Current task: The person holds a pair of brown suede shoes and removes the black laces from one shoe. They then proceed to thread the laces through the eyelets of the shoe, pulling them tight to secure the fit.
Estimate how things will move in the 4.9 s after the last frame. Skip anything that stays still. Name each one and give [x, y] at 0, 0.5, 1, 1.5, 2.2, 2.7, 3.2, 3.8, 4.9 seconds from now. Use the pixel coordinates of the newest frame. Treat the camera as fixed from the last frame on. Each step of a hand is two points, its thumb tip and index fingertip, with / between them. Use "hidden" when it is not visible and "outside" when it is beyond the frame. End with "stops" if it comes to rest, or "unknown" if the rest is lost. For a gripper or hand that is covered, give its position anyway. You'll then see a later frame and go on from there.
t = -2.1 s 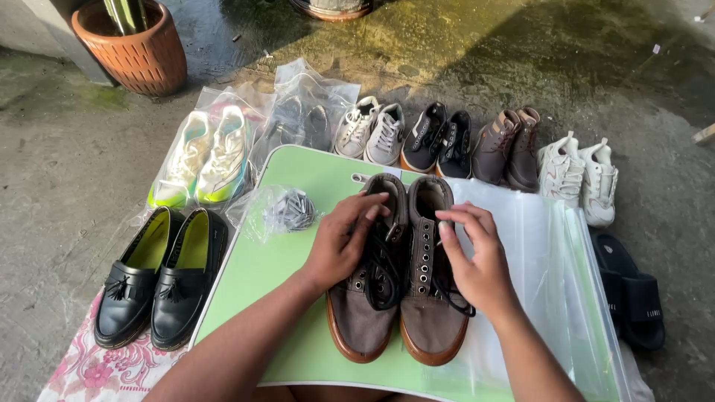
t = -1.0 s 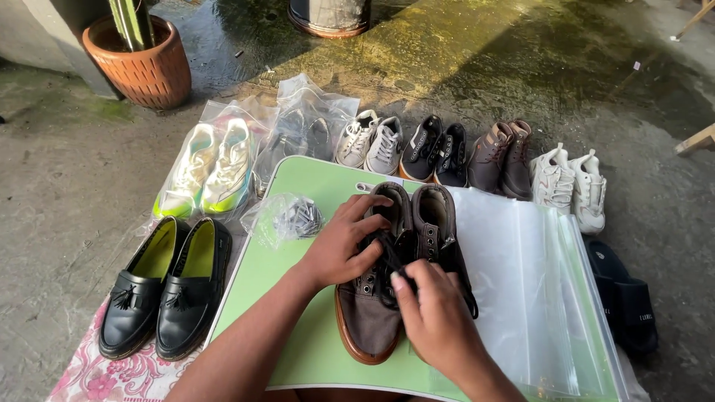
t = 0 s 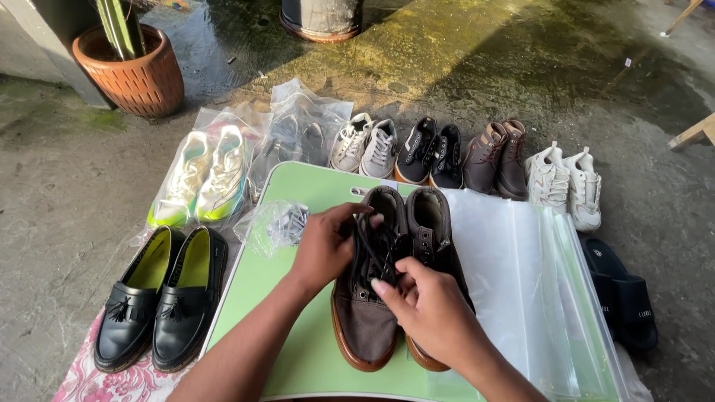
brown suede shoe with gum sole: [370, 285] [371, 280] [376, 277] [377, 276] [379, 248] stops
brown suede shoe with gum sole: [433, 268] [433, 268] [433, 276] [437, 278] [434, 242] [432, 233] [431, 238] stops
black shoelace: [374, 252] [379, 263] hidden hidden [364, 274] [374, 277] [374, 282] [377, 283] [375, 289]
left hand: [378, 223]/[373, 214] [353, 227]/[365, 219] [394, 276]/[412, 231] [389, 266]/[392, 241] [368, 230]/[369, 217] [392, 238]/[391, 206] [394, 244]/[384, 224] [398, 246]/[385, 222] [393, 249]/[386, 217]
right hand: [377, 286]/[390, 282] [437, 288]/[467, 234] [405, 283]/[413, 229] [423, 272]/[423, 234] [439, 245]/[440, 211] [421, 257]/[438, 208] [427, 249]/[429, 213] [425, 254]/[429, 214] [427, 260]/[426, 214]

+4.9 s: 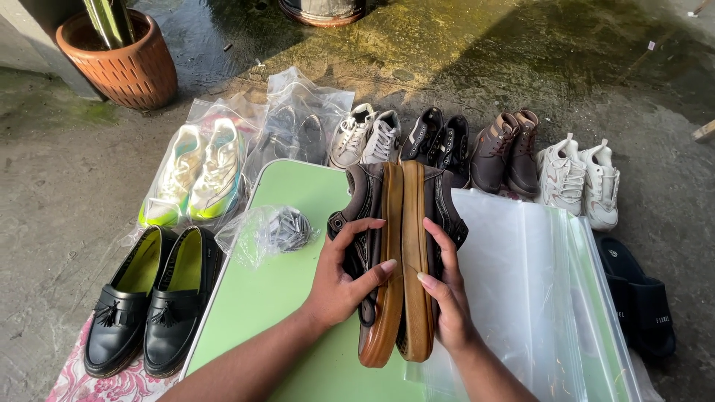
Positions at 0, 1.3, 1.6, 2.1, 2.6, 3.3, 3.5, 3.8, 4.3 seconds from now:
brown suede shoe with gum sole: [372, 262] [367, 263] [365, 265] [356, 276] [355, 277] stops
brown suede shoe with gum sole: [427, 259] [429, 257] [431, 265] [417, 277] [415, 278] [419, 272] [420, 276] [420, 275] [422, 282]
black shoelace: [368, 307] [356, 302] [355, 296] hidden hidden [317, 370] stops
left hand: [389, 263]/[381, 226] [384, 247]/[375, 204] [366, 230]/[333, 178] [370, 258]/[382, 207] [384, 247]/[364, 199] [366, 322]/[338, 270] [363, 324]/[338, 275] [366, 325]/[333, 275] [363, 323]/[346, 279]
right hand: [426, 277]/[427, 222] [435, 272]/[455, 218] [440, 262]/[500, 226] [408, 267]/[443, 219] [389, 276]/[425, 222] [399, 346]/[421, 294] [407, 344]/[432, 296] [395, 343]/[433, 291] [423, 336]/[454, 288]

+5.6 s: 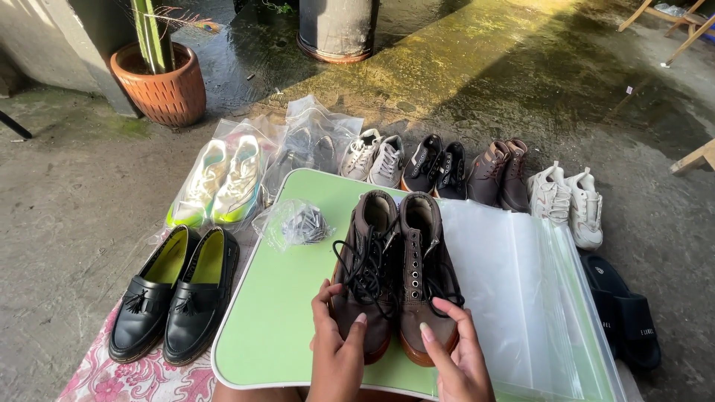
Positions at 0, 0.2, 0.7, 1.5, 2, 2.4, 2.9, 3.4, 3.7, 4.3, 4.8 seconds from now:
brown suede shoe with gum sole: [366, 275] [364, 272] [366, 278] [368, 279] [368, 278] [366, 275] [365, 278] [378, 275] [465, 272] [508, 279] [500, 277]
brown suede shoe with gum sole: [427, 278] [426, 275] [423, 278] [422, 278] [419, 278] [421, 276] [421, 280] [434, 276] [522, 276] [562, 286] [560, 286]
black shoelace: [365, 268] [365, 268] [365, 268] [365, 268] [365, 268] [365, 268] [365, 268] [365, 268] [365, 268] [365, 268] [572, 294]
black shoelace: [444, 279] [444, 279] hidden hidden hidden hidden hidden hidden hidden hidden [591, 296]
left hand: [359, 319]/[342, 288] [361, 308]/[324, 272] [400, 241]/[404, 205] [377, 246]/[388, 218] [390, 242]/[384, 209] [358, 216]/[370, 203] [371, 223]/[375, 198] [394, 216]/[386, 179] [495, 221]/[479, 181] [530, 241]/[517, 221] [513, 263]/[494, 260]
right hand: [426, 328]/[433, 298] [427, 337]/[453, 292] [410, 266]/[411, 219] [416, 253]/[424, 217] [395, 254]/[412, 215] [371, 251]/[435, 216] [399, 248]/[404, 245] [426, 240]/[427, 248] [518, 234]/[515, 241] [549, 246]/[544, 247] [568, 294]/[576, 263]

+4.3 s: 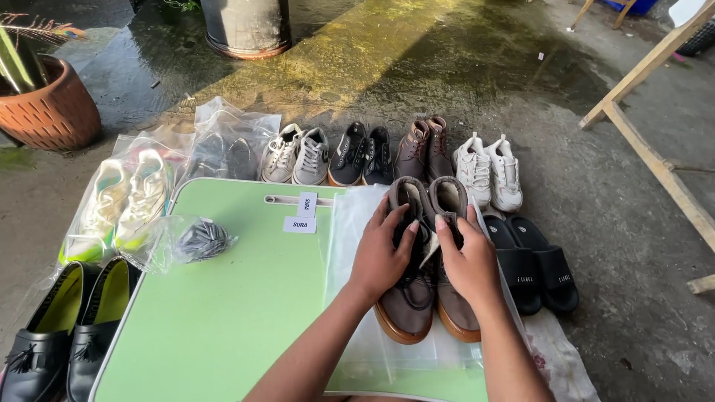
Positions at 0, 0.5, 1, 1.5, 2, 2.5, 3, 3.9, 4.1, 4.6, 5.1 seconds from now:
brown suede shoe with gum sole: [407, 261] [406, 259] [403, 262] [403, 262] [403, 262] [403, 262] [403, 262] [403, 262] [403, 262] [398, 245] [331, 250]
black shoelace: [416, 279] [414, 276] [414, 230] [375, 160] [299, 193] [303, 232] [308, 250] [348, 247] [331, 250] [316, 238] [246, 240]
black shoelace: hidden [477, 265] [464, 226] [441, 188] [416, 160] [463, 185] [442, 212] [457, 207] [449, 212] stops
left hand: [416, 221]/[408, 203] [413, 244]/[398, 244] [413, 208]/[412, 209] [333, 165]/[344, 157] [248, 195]/[253, 191] [270, 235]/[277, 224] [283, 252]/[291, 238] [345, 245]/[338, 222] [325, 242]/[313, 214] [306, 236]/[291, 218] [201, 259]/[208, 248]
right hand: [440, 222]/[441, 224] [463, 266]/[469, 234] [500, 227]/[503, 204] [469, 128]/[478, 101] [492, 72]/[506, 53] [529, 131]/[531, 121] [478, 212]/[467, 205] [471, 205]/[484, 202] [433, 220]/[462, 197] [355, 291]/[387, 243] [288, 319]/[316, 254]

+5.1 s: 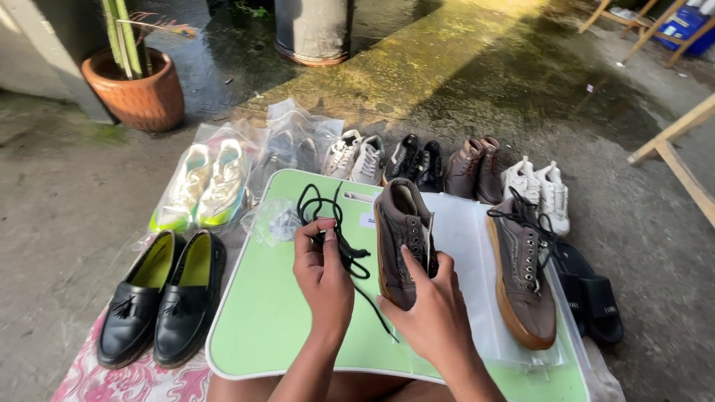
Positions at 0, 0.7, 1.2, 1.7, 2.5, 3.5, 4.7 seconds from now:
brown suede shoe with gum sole: [404, 248] [388, 259] [385, 265] stops
black shoelace: [331, 229] [328, 252] [375, 273] [362, 287] [347, 265] [341, 269] [341, 277]
left hand: [326, 236]/[332, 228] [317, 235]/[332, 202] [354, 259]/[350, 246] [399, 269]/[364, 302] [396, 287]/[377, 311] [382, 297]/[382, 303] [391, 285]/[383, 258]
right hand: [379, 300]/[406, 247] [375, 305]/[350, 277] [485, 268]/[468, 283] [405, 271]/[408, 281] [412, 279]/[417, 302] [414, 283]/[397, 287] [395, 292]/[409, 261]

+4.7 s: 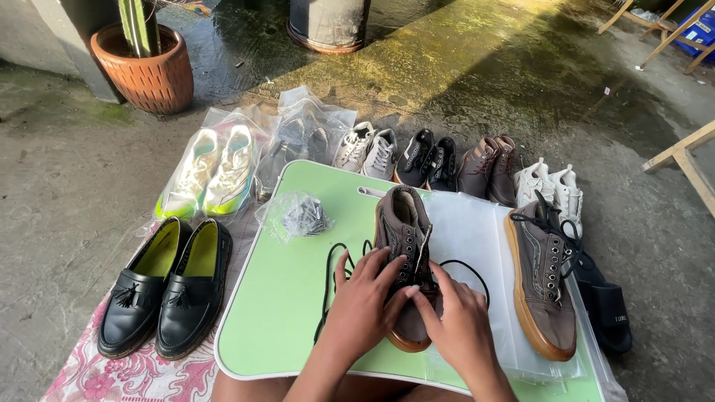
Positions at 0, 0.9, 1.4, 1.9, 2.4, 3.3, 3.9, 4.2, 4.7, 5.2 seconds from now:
black shoelace: [363, 279] [331, 279] [319, 294] stops
left hand: [412, 289]/[404, 259] [342, 248]/[366, 247] [348, 282]/[320, 240] [374, 275]/[361, 266] [427, 300]/[406, 271] [377, 275]/[373, 250] [378, 271]/[369, 243] [420, 310]/[416, 257] [400, 292]/[394, 245] [395, 306]/[391, 265]
right hand: [414, 294]/[429, 263] [369, 271]/[367, 251] [425, 292]/[431, 259] [423, 297]/[441, 263] [433, 286]/[436, 259] [397, 389]/[390, 322] [423, 362]/[422, 282] [419, 330]/[425, 293] [431, 334]/[432, 298] [429, 344]/[411, 295]

